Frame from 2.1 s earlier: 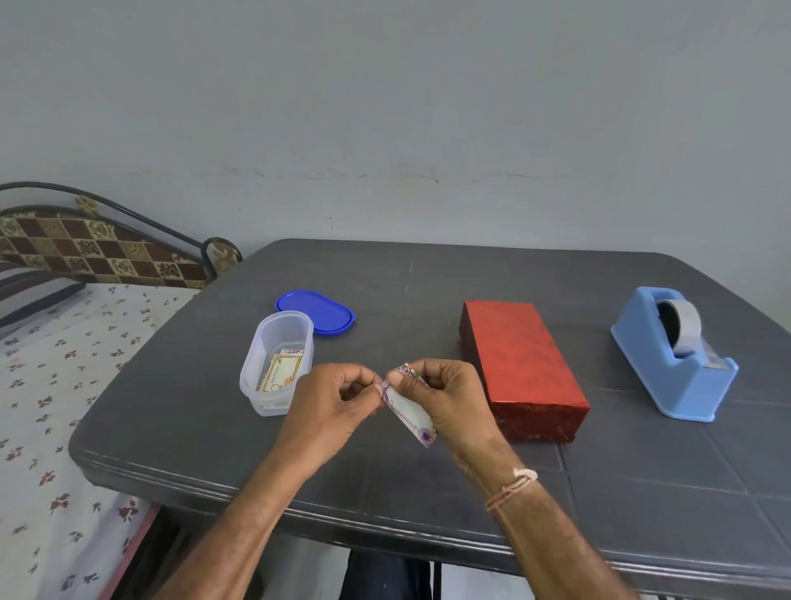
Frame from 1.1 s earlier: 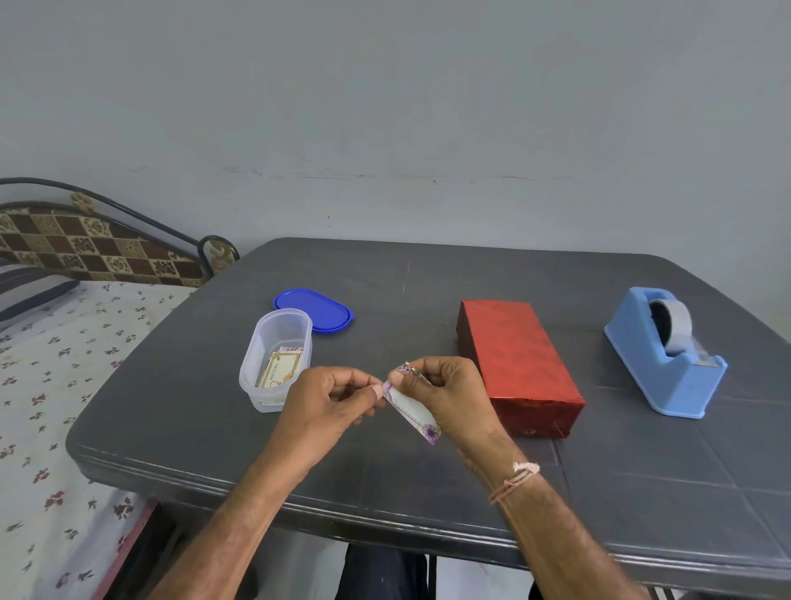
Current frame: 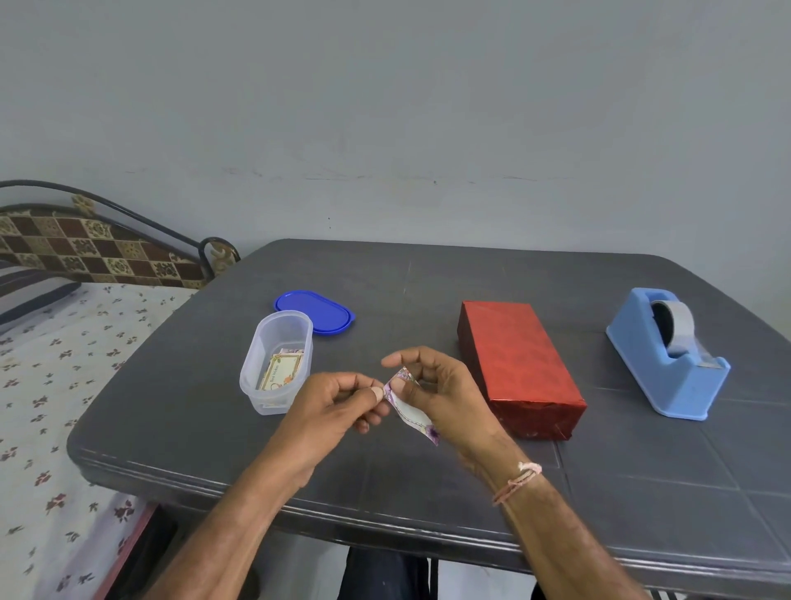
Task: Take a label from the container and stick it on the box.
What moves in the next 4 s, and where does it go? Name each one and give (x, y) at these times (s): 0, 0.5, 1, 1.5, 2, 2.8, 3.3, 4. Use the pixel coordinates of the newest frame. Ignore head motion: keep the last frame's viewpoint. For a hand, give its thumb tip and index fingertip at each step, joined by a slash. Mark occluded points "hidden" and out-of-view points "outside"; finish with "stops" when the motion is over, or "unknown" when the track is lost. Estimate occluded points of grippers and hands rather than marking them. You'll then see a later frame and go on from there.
white floral gift label: (410, 409) (414, 423) (416, 431) (398, 393) (458, 356) (456, 373) (468, 312) (512, 299)
left hand: (375, 393)/(389, 398) (379, 391)/(389, 400) (388, 393)/(396, 404) (368, 388)/(378, 396) (356, 383)/(362, 379) (460, 343)/(457, 320) (448, 297)/(447, 295) (488, 310)/(493, 315)
right hand: (395, 382)/(386, 368) (386, 392)/(384, 382) (395, 384)/(394, 386) (424, 355)/(421, 359) (480, 314)/(473, 320) (453, 325)/(450, 322) (496, 321)/(494, 327) (545, 292)/(569, 286)

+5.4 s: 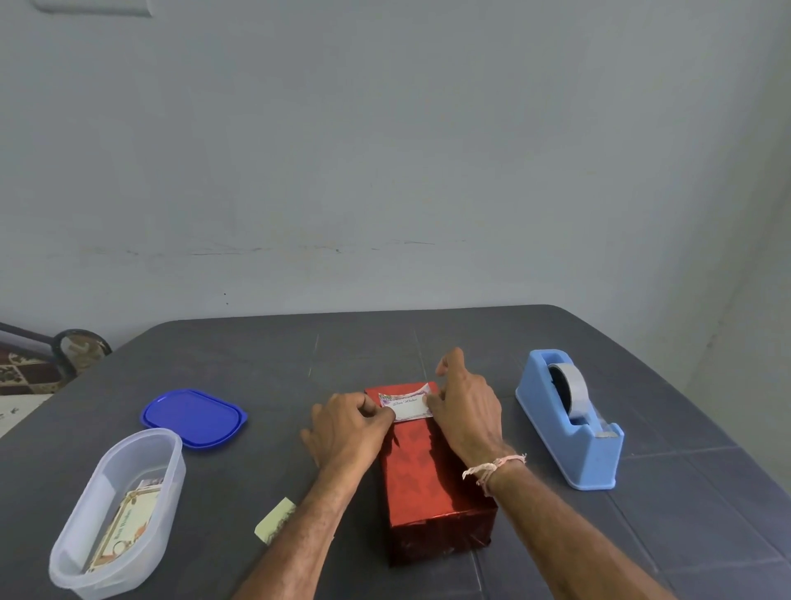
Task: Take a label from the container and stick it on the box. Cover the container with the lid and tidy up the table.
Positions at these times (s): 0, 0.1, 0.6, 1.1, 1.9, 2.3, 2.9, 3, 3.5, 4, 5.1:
clear plastic container: (119, 513) (119, 513) (119, 513) (119, 513) (119, 513) (118, 517) (129, 483) (134, 478) (112, 511) (102, 531) (158, 559)
blue oval lid: (194, 418) (194, 418) (194, 418) (194, 418) (194, 418) (189, 416) (163, 417) (152, 429) (167, 478) (143, 506) (170, 531)
left hand: (385, 404)/(379, 417) (387, 406)/(380, 418) (391, 413)/(390, 404) (387, 417)/(388, 404) (136, 437)/(91, 444) (106, 497)/(92, 525) (95, 446)/(146, 453) (72, 452)/(150, 441) (106, 454)/(132, 438) (107, 457)/(139, 448) (129, 475)/(170, 500)
right hand: (432, 388)/(443, 369) (430, 390)/(440, 371) (428, 398)/(420, 385) (428, 410)/(426, 400) (226, 415)/(263, 393) (188, 427)/(229, 410) (148, 432)/(166, 398) (152, 427)/(151, 411) (135, 483)/(169, 433) (107, 510)/(159, 444) (175, 411)/(202, 437)

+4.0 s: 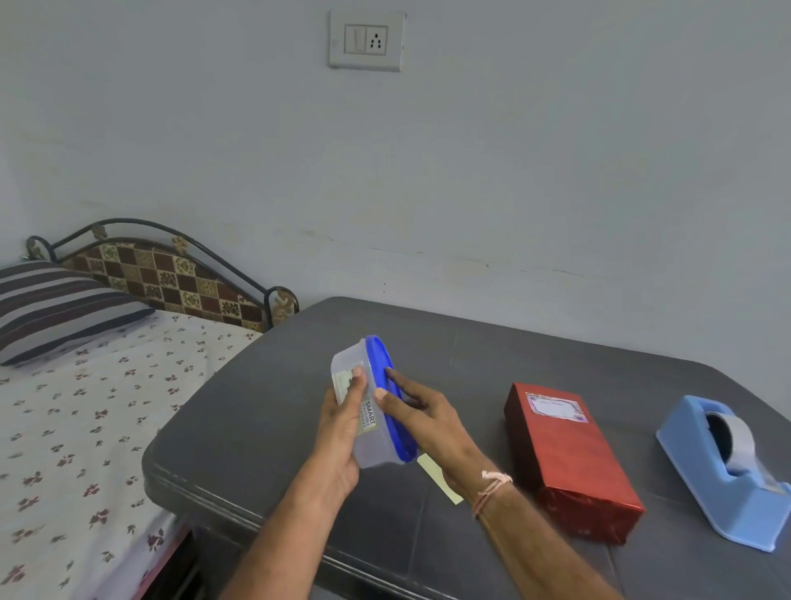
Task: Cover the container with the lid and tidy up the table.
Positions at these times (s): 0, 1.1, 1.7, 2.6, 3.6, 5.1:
white floral gift label: (556, 407) (556, 407) (556, 407) (503, 350) (443, 336) (443, 336)
clear plastic container: (363, 406) (388, 438) (337, 431) (335, 424) stops
blue oval lid: (391, 398) (389, 426) (345, 398) stops
red wrapped box: (571, 459) (571, 459) (571, 459) (503, 389) (435, 366) (435, 366)
left hand: (363, 364)/(368, 368) (368, 381)/(378, 410) (332, 402)/(338, 394) (495, 398)/(494, 387) (713, 454)/(645, 428) (467, 479)/(429, 442)
right hand: (375, 392)/(385, 368) (401, 348)/(404, 374) (356, 409)/(348, 400) (521, 404)/(516, 396) (787, 449)/(771, 451) (474, 477)/(460, 441)

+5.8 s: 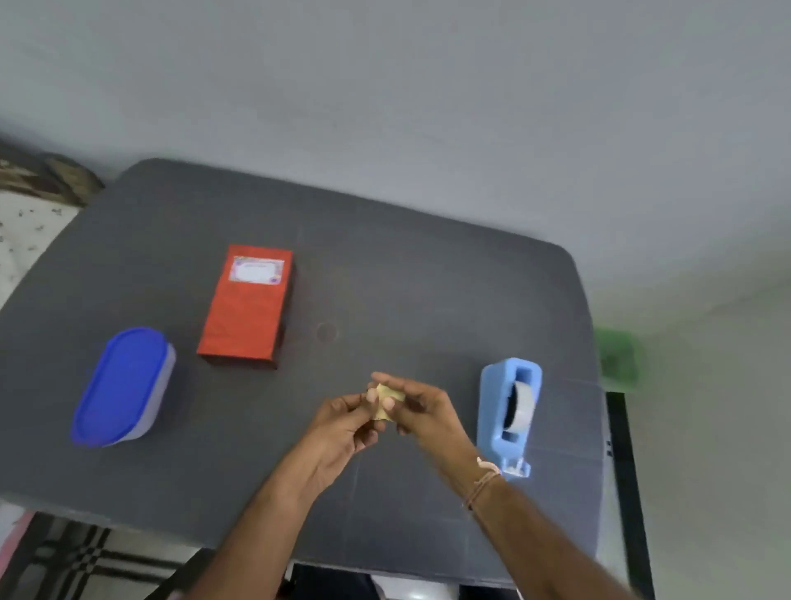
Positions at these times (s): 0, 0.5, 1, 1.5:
yellow backing paper: (386, 402) (642, 436) (773, 383) (677, 345)
left hand: (379, 395)/(391, 405) (638, 427)/(644, 428) (762, 393)/(773, 392) (679, 348)/(673, 348)
right hand: (383, 398)/(375, 377) (659, 436)/(632, 427) (769, 390)/(746, 381) (679, 348)/(669, 342)

